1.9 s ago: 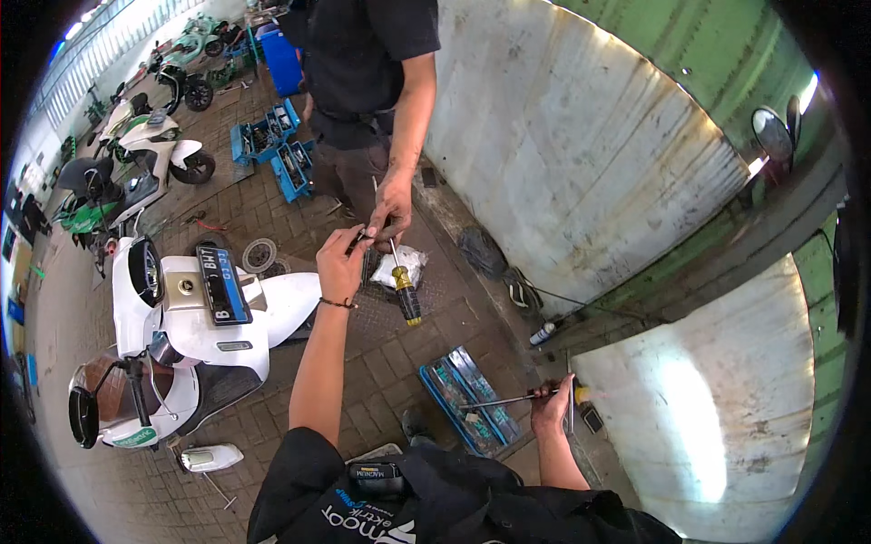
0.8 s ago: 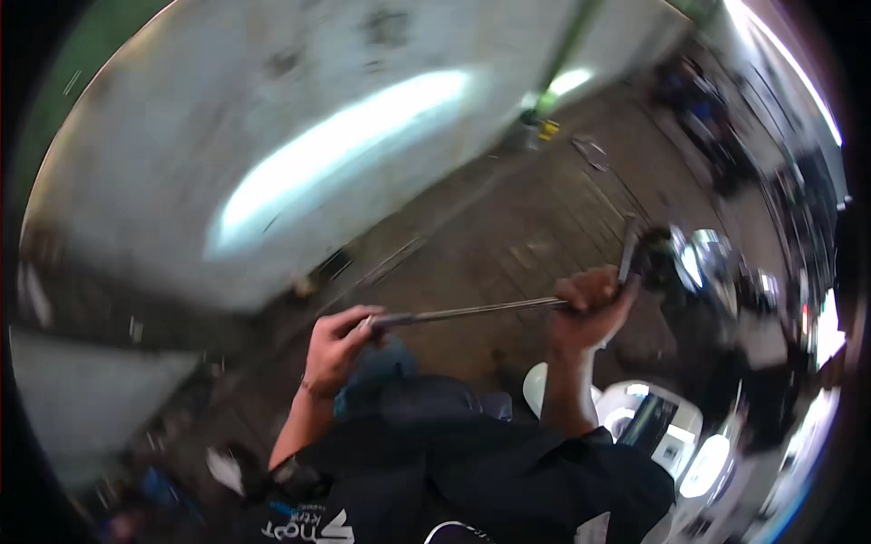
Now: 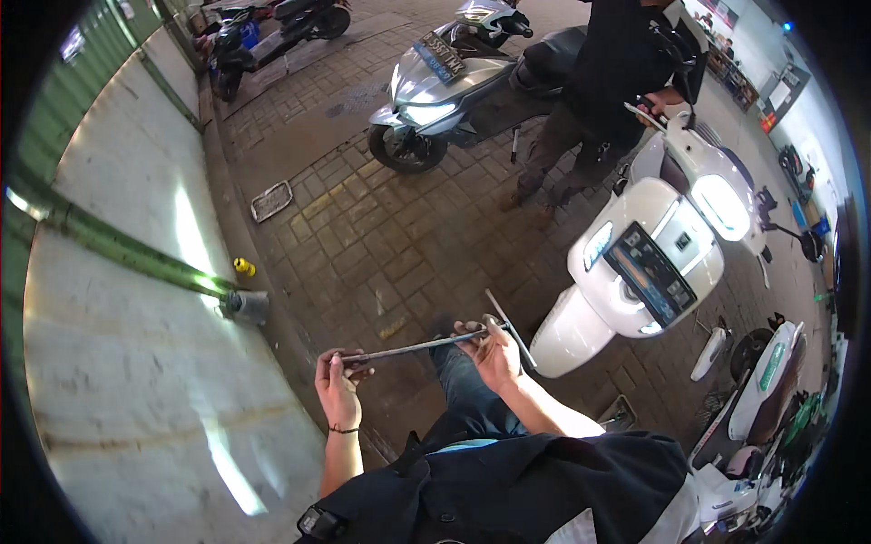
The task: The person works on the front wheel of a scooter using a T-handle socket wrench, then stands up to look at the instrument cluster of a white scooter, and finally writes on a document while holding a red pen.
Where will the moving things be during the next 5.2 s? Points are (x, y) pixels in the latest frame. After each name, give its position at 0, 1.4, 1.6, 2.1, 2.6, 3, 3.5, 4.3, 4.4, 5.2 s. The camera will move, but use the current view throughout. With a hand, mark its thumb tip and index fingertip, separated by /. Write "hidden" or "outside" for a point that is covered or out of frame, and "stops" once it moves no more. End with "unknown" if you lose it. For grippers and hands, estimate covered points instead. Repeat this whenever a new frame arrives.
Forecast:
metal T-handle socket wrench: (425, 345) (427, 242) (434, 235) (425, 196) stops
small metal bolt: hidden hidden (409, 168) (417, 153) (434, 141) (435, 141) (432, 138) stops
left hand: (335, 358)/(343, 353) (389, 166)/(391, 165) (409, 171)/(414, 171) (416, 153)/(420, 148) (423, 142)/(427, 141) (428, 135)/(432, 135) (431, 135)/(436, 134) (422, 134)/(427, 138) stops
right hand: (495, 318)/(484, 323) (423, 240)/(428, 248) (431, 233)/(437, 241) (415, 156)/(419, 153) (432, 144)/(437, 143) (433, 144)/(436, 144) (432, 140)/(434, 140) (424, 141)/(426, 141) stops

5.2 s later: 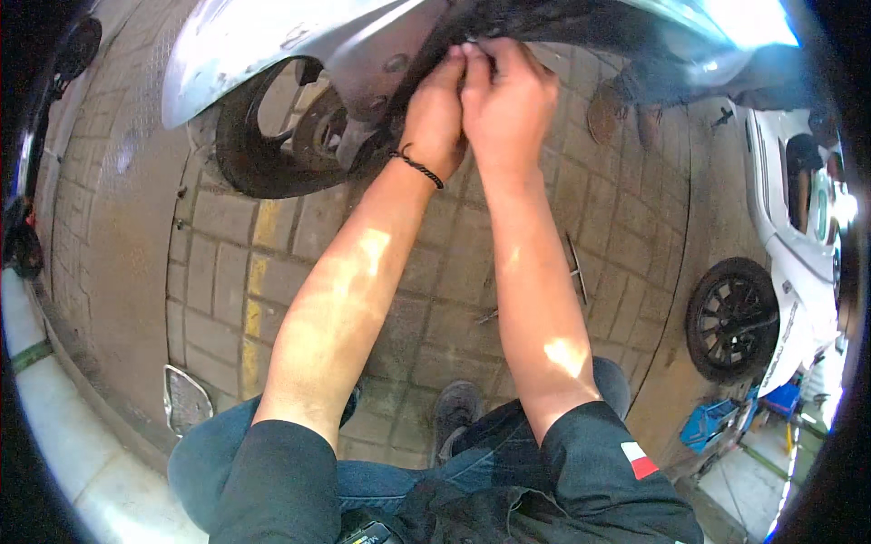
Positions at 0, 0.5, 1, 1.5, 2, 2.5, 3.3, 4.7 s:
metal T-handle socket wrench: (577, 272) (577, 272) (577, 272) (577, 272) (577, 272) (577, 272) (577, 272) (549, 187)
left hand: (450, 50)/(478, 53) (454, 55)/(478, 60) (458, 55)/(482, 62) (448, 54)/(485, 54) (452, 47)/(483, 44) (455, 47)/(480, 41) (443, 35)/(479, 33) (514, 76)/(525, 94)
right hand: (472, 51)/(478, 45) (462, 37)/(479, 54) (470, 33)/(488, 45) (469, 34)/(477, 51) (480, 31)/(486, 44) (482, 41)/(498, 46) (478, 103)/(489, 102) (581, 292)/(582, 255)

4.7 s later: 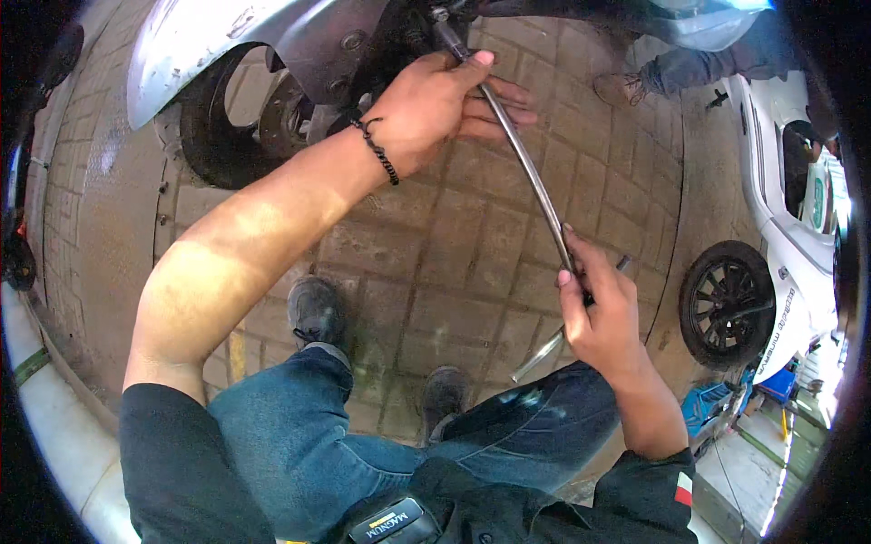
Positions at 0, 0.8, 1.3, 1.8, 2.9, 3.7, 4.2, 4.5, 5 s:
metal T-handle socket wrench: (528, 166) (545, 197) (545, 219) (523, 201) (509, 193) (500, 189) (525, 184) (518, 182) (511, 184)
left hand: (489, 51)/(503, 70) (488, 63)/(514, 88) (459, 64)/(458, 66) (450, 51)/(443, 37) (438, 42)/(437, 39) (422, 37)/(425, 36) (434, 43)/(431, 35) (428, 42)/(425, 33) (427, 38)/(429, 30)
right hand: (566, 278)/(566, 238) (619, 253)/(567, 233) (566, 318)/(590, 287) (563, 272)/(551, 268) (549, 285)/(541, 281) (552, 276)/(542, 283) (579, 303)/(582, 292) (580, 293)/(587, 280) (554, 278)/(543, 278)

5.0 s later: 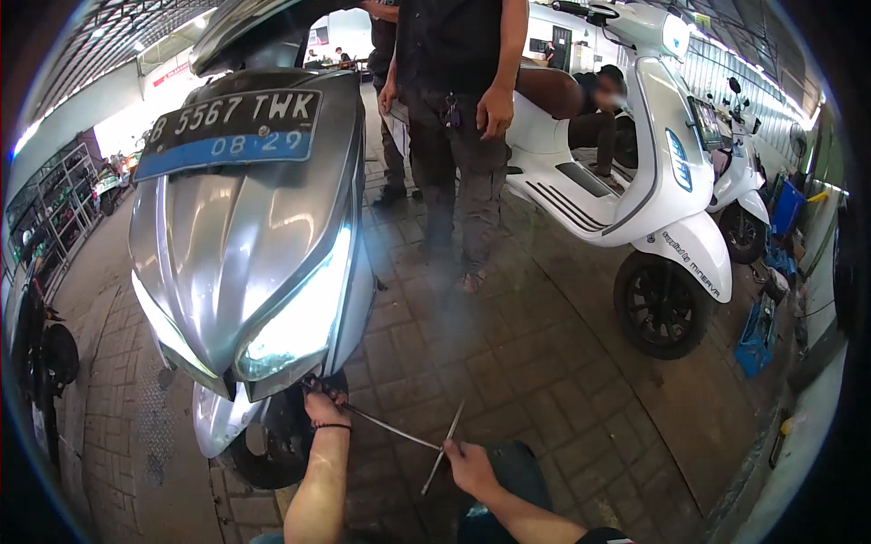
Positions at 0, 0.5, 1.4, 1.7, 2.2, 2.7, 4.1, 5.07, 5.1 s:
metal T-handle socket wrench: (388, 427) (394, 425) (387, 417) (386, 416) (389, 411) (391, 415) (386, 402) (384, 419) (384, 420)
right hand: (440, 452)/(446, 455) (448, 449)/(458, 440) (445, 450)/(460, 435) (453, 444)/(466, 437) (451, 432)/(459, 453) (457, 431)/(467, 428) (430, 435)/(405, 417) (409, 461)/(424, 447) (409, 461)/(424, 447)

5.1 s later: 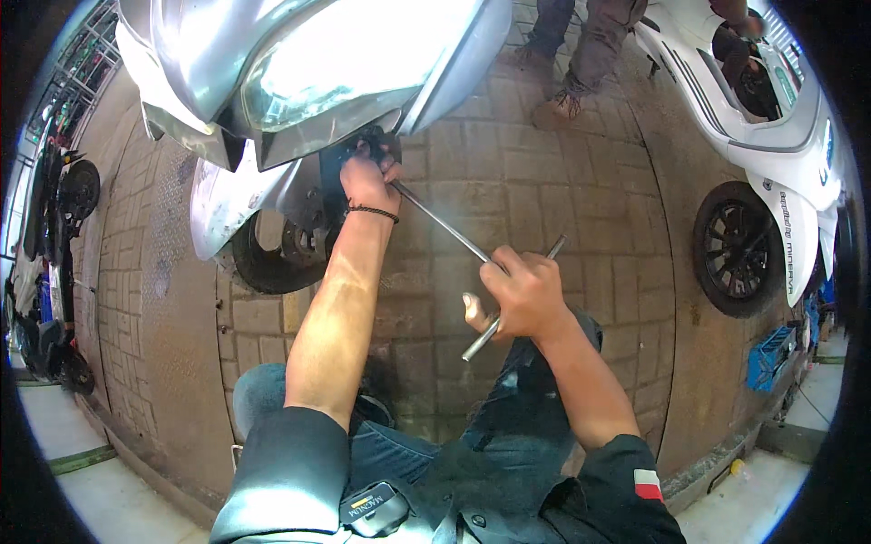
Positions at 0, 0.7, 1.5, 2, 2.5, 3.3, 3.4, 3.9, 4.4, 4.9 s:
metal T-handle socket wrench: (446, 226) (499, 279) hidden hidden hidden (776, 244) (776, 239) (778, 232) hidden hidden
left hand: (360, 145)/(370, 138) (380, 198)/(391, 198) unknown
right hand: (471, 296)/(497, 282) (504, 324)/(513, 302) unknown

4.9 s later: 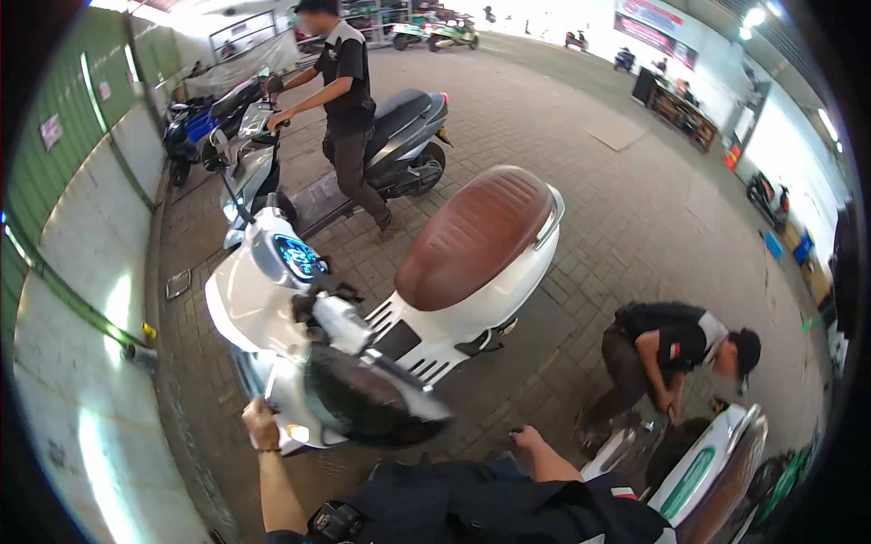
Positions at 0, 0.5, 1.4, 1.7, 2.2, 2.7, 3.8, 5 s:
white scooter with brown seat: (388, 313) (388, 313) (381, 328) (377, 330) (370, 338) stops
left hand: (269, 398)/(274, 407) (348, 439)/(328, 432) (379, 350)/(349, 372) (367, 363)/(347, 383) (372, 351)/(355, 375) (319, 285)/(297, 288) (386, 338)/(365, 342) (354, 400)/(330, 412)
right hand: (511, 434)/(518, 429) (519, 316)/(521, 314) (558, 206)/(558, 222) (556, 207)/(560, 221) (536, 196)/(542, 208) (517, 194)/(524, 205) (523, 197)/(527, 210) (526, 184)/(534, 198)

